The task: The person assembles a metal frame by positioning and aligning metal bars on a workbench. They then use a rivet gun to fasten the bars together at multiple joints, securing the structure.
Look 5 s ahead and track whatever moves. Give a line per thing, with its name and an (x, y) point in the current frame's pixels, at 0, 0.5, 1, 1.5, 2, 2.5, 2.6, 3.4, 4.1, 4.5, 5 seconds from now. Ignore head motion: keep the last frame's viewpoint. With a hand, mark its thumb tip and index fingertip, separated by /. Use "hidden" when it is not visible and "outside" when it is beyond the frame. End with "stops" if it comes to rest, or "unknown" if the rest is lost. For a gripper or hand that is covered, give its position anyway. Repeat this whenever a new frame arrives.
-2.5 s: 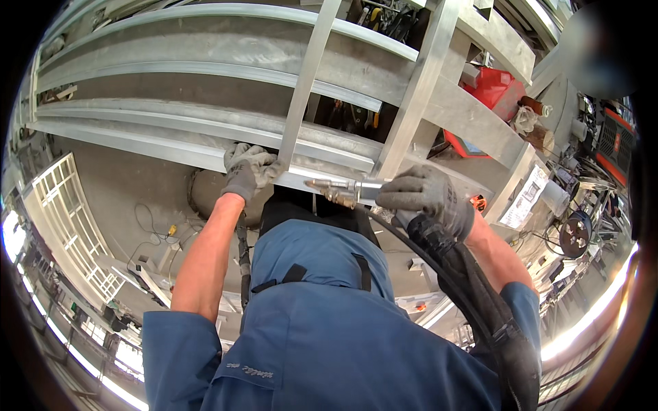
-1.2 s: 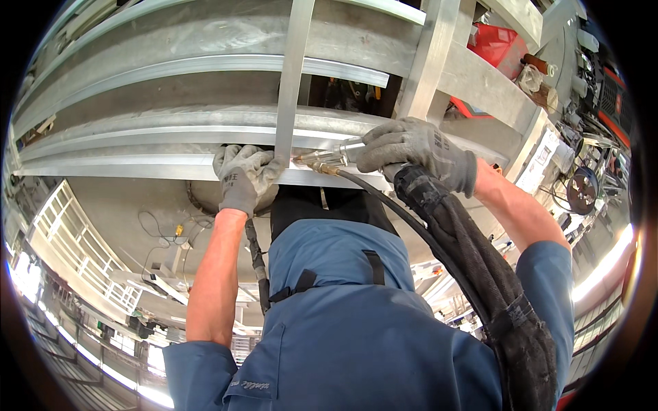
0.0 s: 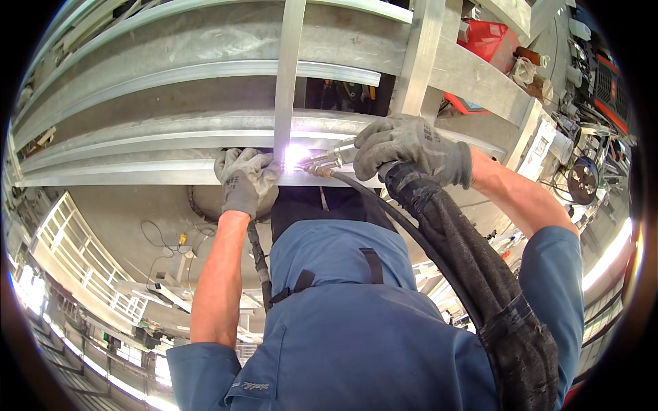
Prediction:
silver welding gun with black hose: (352, 154) (365, 163) (404, 202) (344, 149) (349, 9) stops
left hand: (272, 168)/(268, 165) (268, 168)/(266, 161) (243, 135)/(236, 141) outside outside outside outside outside outside outside outside
right hand: (387, 187)/(370, 174) (403, 200)/(381, 184) (422, 237)/(397, 218) (367, 209)/(324, 165) (269, 50)/(258, 41) outside outside outside outside outside outside

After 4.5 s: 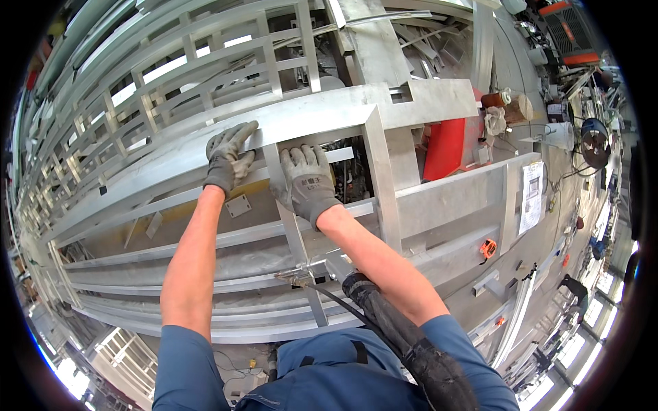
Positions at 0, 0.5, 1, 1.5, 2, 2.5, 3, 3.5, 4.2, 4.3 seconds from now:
silver welding gun with black hose: (331, 263) (331, 263) (331, 263) (344, 276) (366, 243) (342, 177) (329, 160) stops
left hand: (251, 155)/(255, 125) (259, 190)/(265, 140) (254, 166)/(275, 140) (254, 172)/(273, 142) (249, 175)/(268, 142) (249, 179)/(271, 147) (250, 177)/(270, 147) (249, 181)/(269, 148) (252, 189)/(269, 147) (252, 189)/(270, 148)
right hand: (279, 183)/(288, 154) (295, 210)/(296, 192) (320, 223)/(309, 215) (369, 297)/(337, 280) (369, 269)/(375, 248) (358, 212)/(357, 192) (353, 194)/(348, 176) (351, 195)/(346, 178) stops

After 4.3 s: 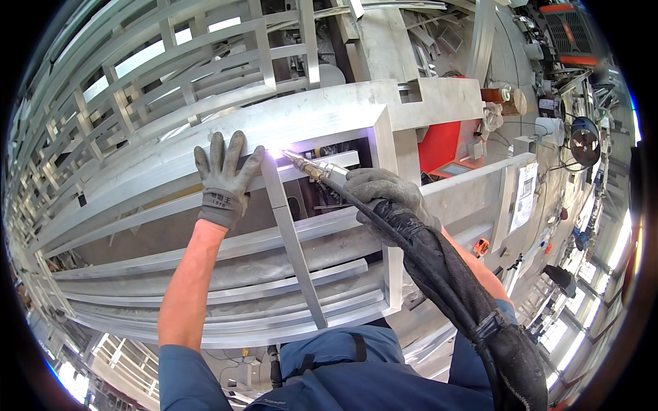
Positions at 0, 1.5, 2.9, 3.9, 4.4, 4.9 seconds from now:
silver welding gun with black hose: (344, 183) (395, 381) (424, 327) (379, 274) (358, 228) (355, 216)
long thin aluminium slat: (154, 211) (154, 211) (154, 211) (181, 194) stops
left hand: (242, 193)/(263, 150) (459, 395)/(477, 384) (404, 402)/(413, 402) (198, 193)/(195, 184) stops
right hand: (360, 217)/(355, 198) (399, 357)/(399, 361) (433, 363)/(401, 336) (366, 303)/(381, 279) (351, 254)/(371, 232) (343, 242)/(365, 223)

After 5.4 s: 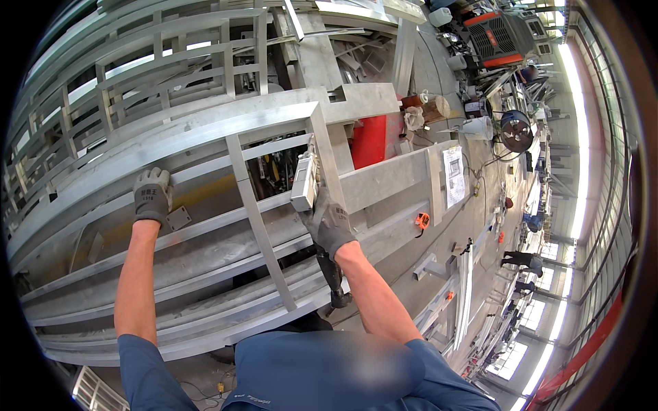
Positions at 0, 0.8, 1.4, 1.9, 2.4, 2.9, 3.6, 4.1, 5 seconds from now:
silver welding gun with black hose: (304, 183) (304, 186) (312, 217) (314, 244) (319, 238) (319, 237) (314, 236) (316, 238) (320, 293)
left hand: (167, 186)/(165, 178) (168, 186)/(166, 178) (173, 228)/(166, 206) (176, 242)/(172, 226) (177, 241)/(174, 227) (178, 241)/(174, 229) (178, 240)/(174, 230) (179, 239)/(174, 224) (183, 284)/(178, 272)
right hand: (301, 203)/(315, 192) (303, 206)/(313, 193) (307, 241)/(321, 215) (306, 269)/(322, 249) (316, 263)/(325, 241) (315, 261)/(325, 241) (312, 260)/(324, 245) (310, 261)/(323, 247) (317, 316)/(328, 290)

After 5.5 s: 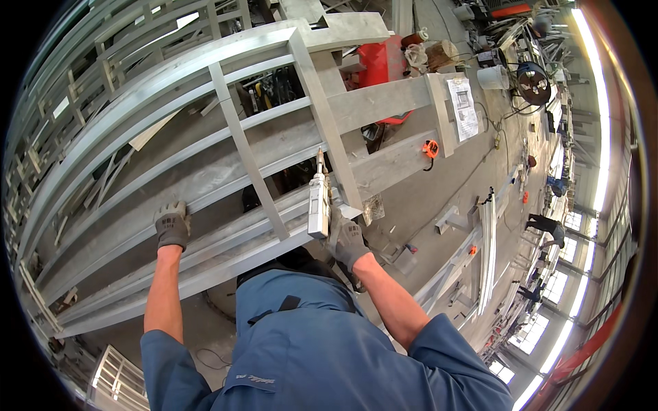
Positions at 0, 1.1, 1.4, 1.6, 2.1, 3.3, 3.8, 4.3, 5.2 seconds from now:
silver welding gun with black hose: (320, 207) (320, 200) (320, 202) (319, 203) (331, 228) (338, 243) (337, 242) (336, 244) (359, 255)
long thin aluminium slat: (185, 266) (185, 266) (185, 266) (185, 266) (185, 266) (191, 255) (192, 255) stops
left hand: (188, 216)/(183, 208) (187, 216)/(183, 206) (188, 217)/(184, 207) (187, 217)/(183, 206) (197, 240)/(186, 219) (205, 256)/(199, 243) (205, 255)/(200, 245) (204, 255)/(200, 245) (258, 226)/(246, 223)
right hand: (318, 231)/(326, 209) (316, 224)/(328, 205) (317, 229)/(329, 207) (318, 232)/(329, 207) (326, 251)/(339, 230) (342, 263)/(346, 246) (335, 262)/(345, 249) (335, 267)/(346, 251) (358, 279)/(354, 259)

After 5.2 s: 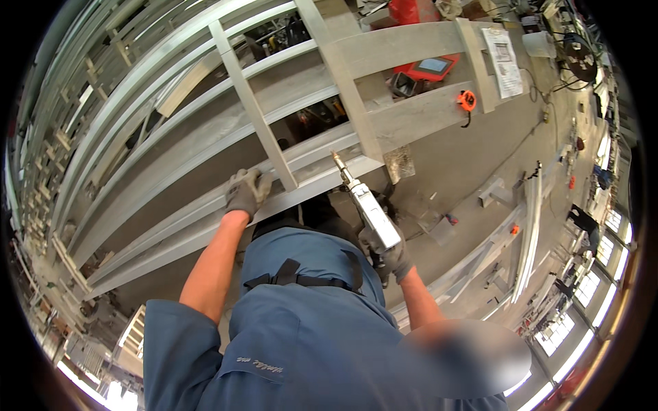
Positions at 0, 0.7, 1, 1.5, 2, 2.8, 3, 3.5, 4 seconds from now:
silver welding gun with black hose: (374, 214) (346, 196) (346, 194) (347, 194) (362, 184) (330, 143) (328, 143) stops
left hand: (269, 178)/(258, 175) (275, 168)/(254, 174) (274, 168)/(256, 175) (269, 171)/(253, 172) (259, 155)/(240, 151) (231, 143)/(249, 114) (231, 146)/(249, 114) (230, 151)/(247, 114) (231, 140)/(239, 131)
right hand: (369, 242)/(368, 218) (347, 212)/(340, 208) (348, 210)/(340, 209) (348, 211)/(341, 207) (365, 202)/(356, 193) (332, 157)/(326, 166) (330, 158)/(325, 167) (325, 159)/(320, 166) (324, 160)/(319, 167)

